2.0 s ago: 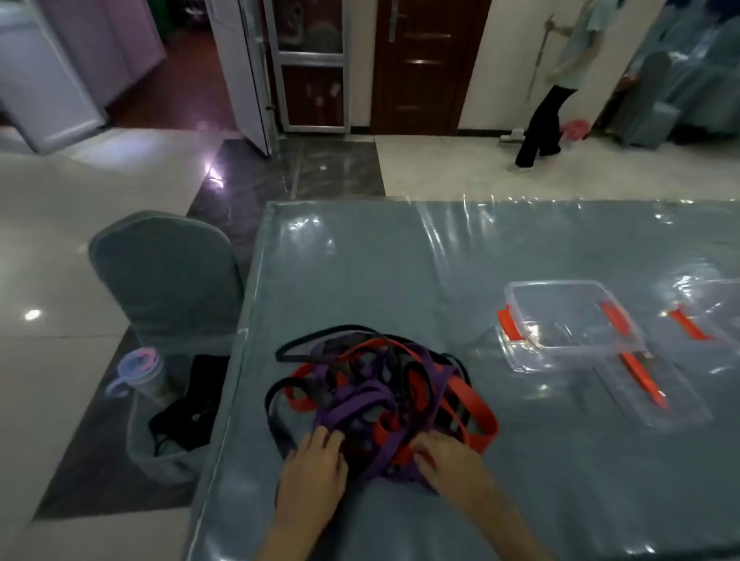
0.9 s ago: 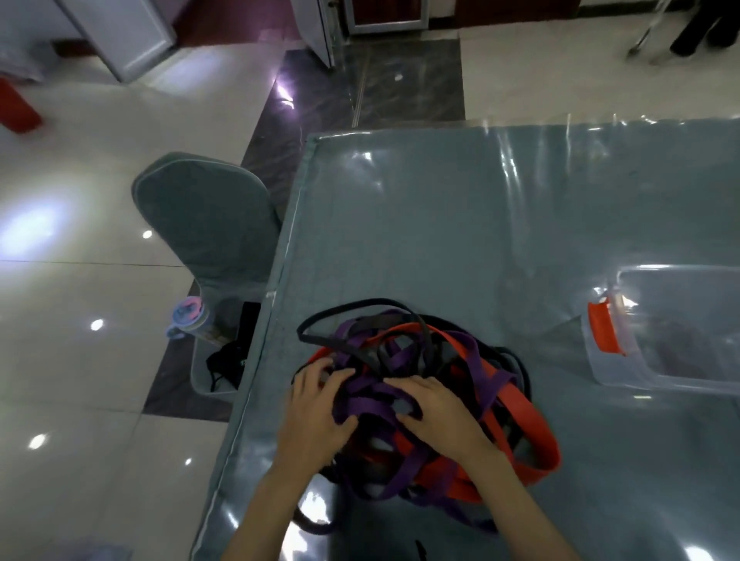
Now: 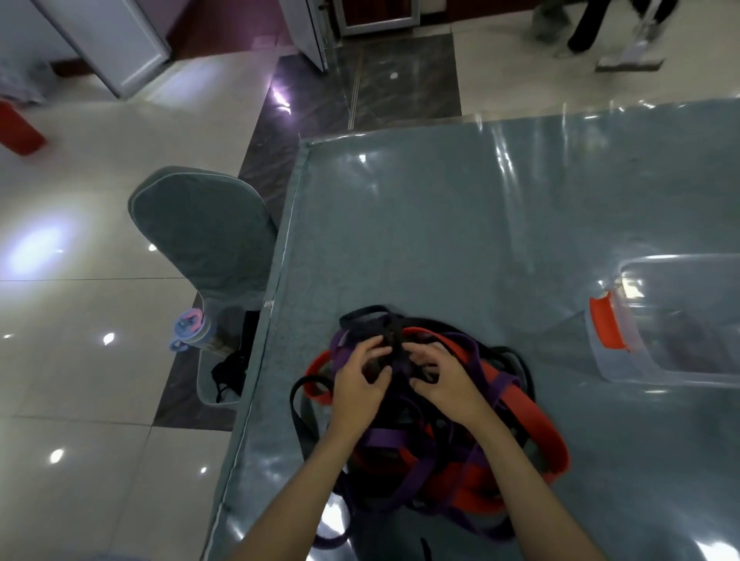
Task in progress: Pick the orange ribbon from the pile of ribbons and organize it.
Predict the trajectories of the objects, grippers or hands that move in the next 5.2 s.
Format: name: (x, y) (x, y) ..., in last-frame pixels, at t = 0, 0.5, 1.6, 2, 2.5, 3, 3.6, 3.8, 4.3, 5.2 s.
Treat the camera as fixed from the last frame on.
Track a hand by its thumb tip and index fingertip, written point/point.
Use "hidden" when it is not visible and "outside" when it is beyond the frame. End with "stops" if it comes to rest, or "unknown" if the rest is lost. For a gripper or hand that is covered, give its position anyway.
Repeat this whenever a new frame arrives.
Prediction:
orange ribbon: (474, 440) (466, 449) (461, 459) (457, 457) (454, 438) (449, 448) (463, 451) (437, 451) (468, 428) (416, 442)
tangle of purple and black ribbons: (410, 416) (411, 423) (410, 430) (409, 427) (415, 428) (405, 434) (422, 436) (427, 430) (428, 424) (429, 417)
left hand: (386, 369)/(382, 340) (358, 377)/(345, 357) (351, 398)/(352, 392) (333, 430)/(323, 445) (350, 445)/(327, 431) (349, 471)/(315, 433) (404, 410)/(424, 403) (382, 411)/(397, 406) (403, 405)/(417, 401) (389, 438)/(377, 440)
right hand: (411, 382)/(402, 350) (442, 342)/(460, 312) (455, 379)/(450, 354) (476, 417)/(463, 394) (413, 481)/(412, 437) (432, 438)/(433, 423) (388, 474)/(419, 389) (460, 426)/(463, 396) (388, 481)/(412, 391) (413, 465)/(422, 413)

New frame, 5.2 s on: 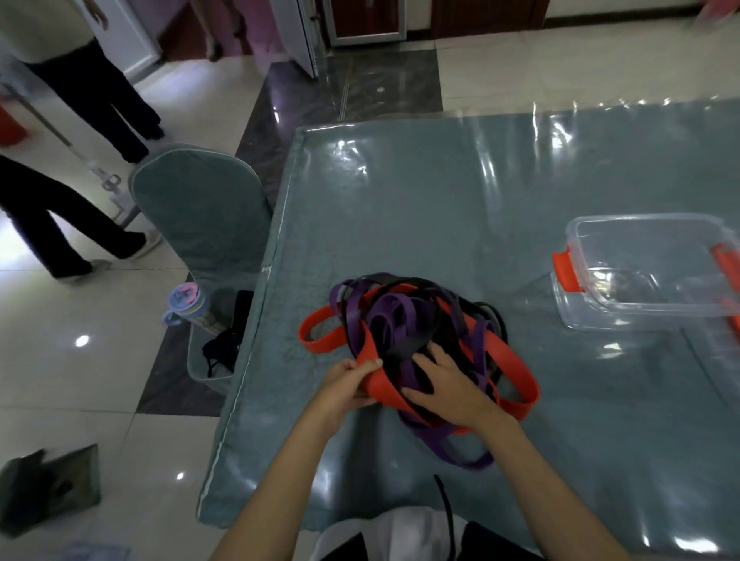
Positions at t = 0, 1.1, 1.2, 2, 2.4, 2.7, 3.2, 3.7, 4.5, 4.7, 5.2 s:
orange ribbon: (405, 370) (416, 369) (418, 369) (421, 374) (424, 367) (424, 368) (432, 364) (410, 357) (412, 363) (415, 362) (403, 363)
tangle of purple and black ribbons: (416, 349) (417, 354) (419, 357) (424, 366) (422, 367) (426, 369) (428, 365) (428, 356) (423, 344) (425, 344) (416, 343)
left hand: (381, 364)/(370, 368) (443, 435)/(439, 389) (438, 447)/(437, 397) (452, 426)/(472, 415) (439, 419)/(456, 421) (467, 412)/(458, 403) (432, 337)/(438, 328) (409, 367)/(404, 364) (447, 310)/(428, 274) (416, 328)/(418, 317) (412, 348)/(411, 336)
right hand: (402, 390)/(410, 351) (480, 396)/(487, 393) (484, 399)/(485, 402) (486, 379)/(479, 390) (492, 398)/(496, 383) (508, 385)/(511, 378) (500, 400)/(499, 382) (531, 384)/(558, 382) (460, 334)/(468, 320) (475, 336)/(471, 318) (435, 306)/(440, 302)

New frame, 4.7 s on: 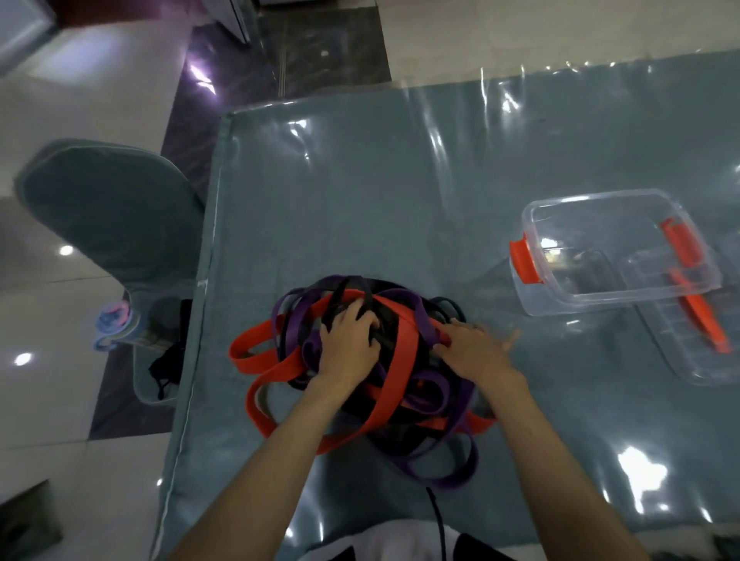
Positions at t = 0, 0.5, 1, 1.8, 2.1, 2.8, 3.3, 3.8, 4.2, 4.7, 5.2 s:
orange ribbon: (376, 376) (363, 379) (371, 379) (363, 373) (366, 362) (355, 372) (377, 380) (385, 367) (393, 366) (395, 365) (396, 376)
tangle of purple and black ribbons: (382, 364) (373, 362) (368, 367) (364, 382) (370, 375) (364, 386) (371, 399) (377, 401) (377, 398) (383, 395) (386, 394)
left hand: (374, 339)/(375, 326) (370, 363)/(369, 348) (311, 334)/(278, 312) (260, 334)/(246, 324) (298, 331)/(278, 305) (229, 310)/(209, 306) (356, 412)/(363, 399) (383, 409)/(380, 388) (395, 403)/(410, 375) (389, 429)/(408, 389) (380, 418)/(400, 381)
right hand: (436, 342)/(431, 320) (392, 310)/(398, 305) (415, 298)/(415, 301) (474, 305)/(481, 300) (456, 294)/(463, 286) (430, 307)/(439, 291) (452, 365)/(449, 345) (466, 392)/(468, 396) (491, 412)/(500, 416) (477, 426)/(496, 403) (489, 452)/(493, 406)

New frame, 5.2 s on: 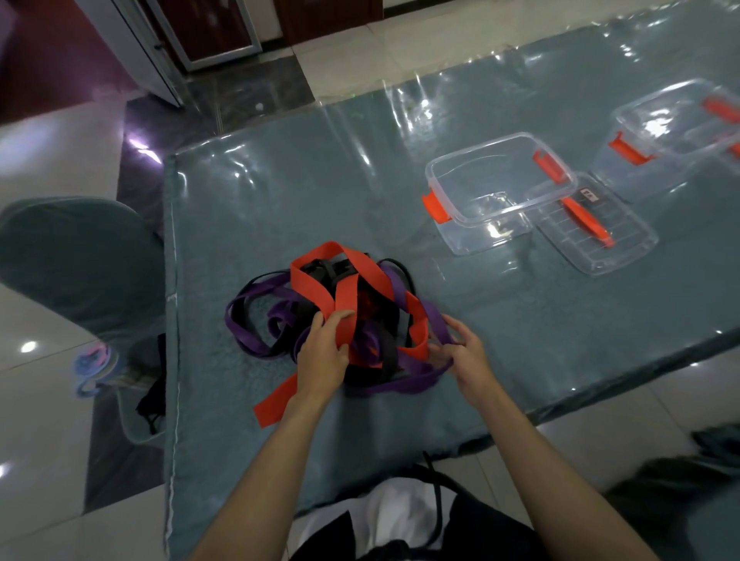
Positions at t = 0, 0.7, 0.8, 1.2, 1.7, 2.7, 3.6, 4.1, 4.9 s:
orange ribbon: (347, 312) (351, 320) (348, 324) (334, 326) (324, 324) (312, 313) (302, 317) stops
tangle of purple and black ribbons: (341, 326) (340, 328) (340, 329) (342, 326) (343, 324) (332, 321) (322, 312) stops
left hand: (342, 351)/(351, 315) (348, 340)/(332, 304) (349, 336)/(334, 300) (391, 359)/(408, 329) (383, 344)/(414, 322) (379, 371)/(390, 356) (374, 252)/(368, 231) (376, 328)/(380, 326) (371, 342)/(380, 324)
right hand: (441, 361)/(436, 324) (450, 347)/(453, 341) (450, 356)/(455, 342) (444, 341)/(450, 334) (461, 352)/(452, 337) (408, 308)/(405, 314) (392, 309)/(388, 289) (401, 280)/(391, 263) (441, 212)/(434, 200)

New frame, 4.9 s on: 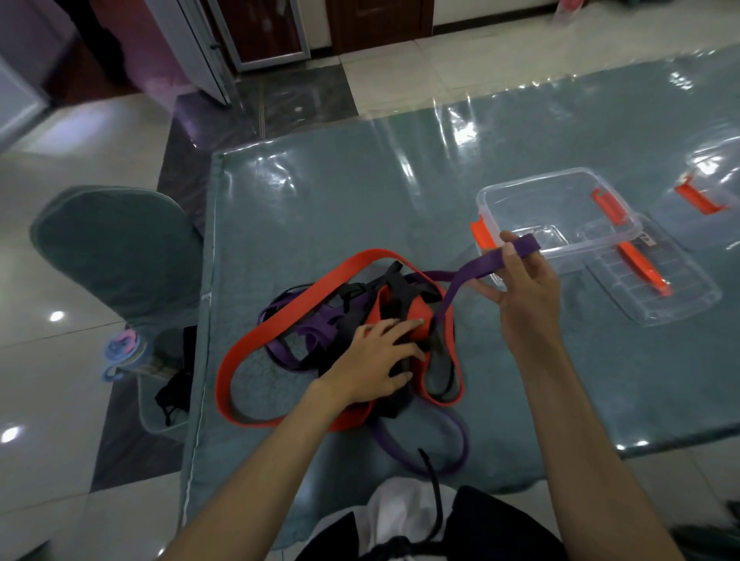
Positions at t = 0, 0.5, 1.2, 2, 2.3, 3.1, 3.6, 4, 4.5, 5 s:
orange ribbon: (341, 335) (347, 333) (356, 334) (353, 325) (350, 333) (356, 334) stops
left hand: (409, 373)/(419, 354) (400, 340)/(396, 313) (425, 346)/(426, 319) (406, 319)/(402, 318) (409, 326)/(408, 322) (424, 356)/(427, 340) (399, 302)/(417, 345) (431, 330)/(433, 341) (403, 290)/(443, 305) (392, 283)/(427, 299)
right hand: (503, 249)/(496, 236) (489, 317)/(492, 318) (459, 345)/(469, 319) (439, 335)/(437, 324) (439, 344)/(431, 332) (480, 327)/(482, 315) (485, 316)/(482, 308) (495, 326)/(497, 320) (483, 328)/(485, 325) (448, 355)/(441, 351)

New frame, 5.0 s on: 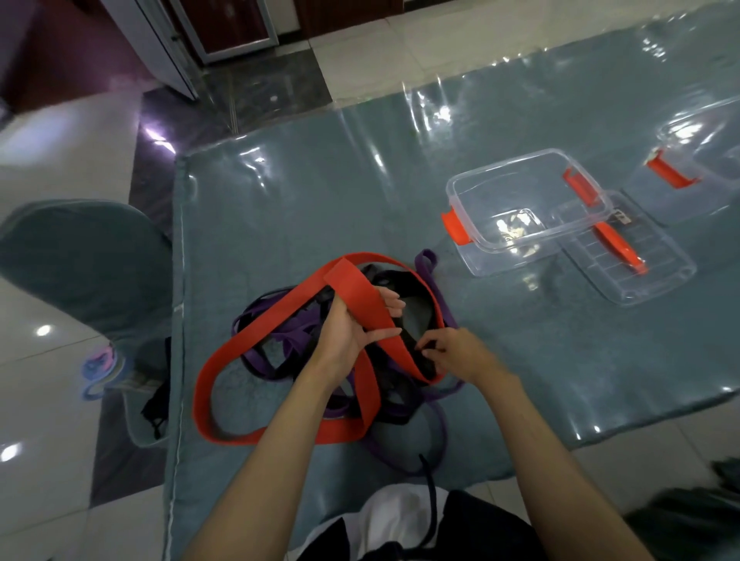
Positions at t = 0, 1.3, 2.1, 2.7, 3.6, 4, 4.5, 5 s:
orange ribbon: (330, 341) (325, 341) (289, 362) (288, 374) (248, 385) (126, 397) (45, 417) (198, 432)
tangle of purple and black ribbons: (349, 345) (360, 352) (353, 348) (368, 351) (363, 350) (325, 359) (316, 375) (316, 375)
left hand: (357, 289)/(394, 302) (272, 316)/(251, 290) (274, 337)/(273, 336) (237, 397)/(236, 409) (172, 408)/(179, 392) (74, 371)/(55, 345) outside (152, 340)/(129, 305)
right hand: (425, 353)/(419, 349) (421, 292)/(418, 274) (331, 327)/(327, 324) (356, 356)/(350, 330) (319, 353)/(310, 339) (259, 384)/(263, 363) (72, 481)/(106, 351) (202, 441)/(222, 385)

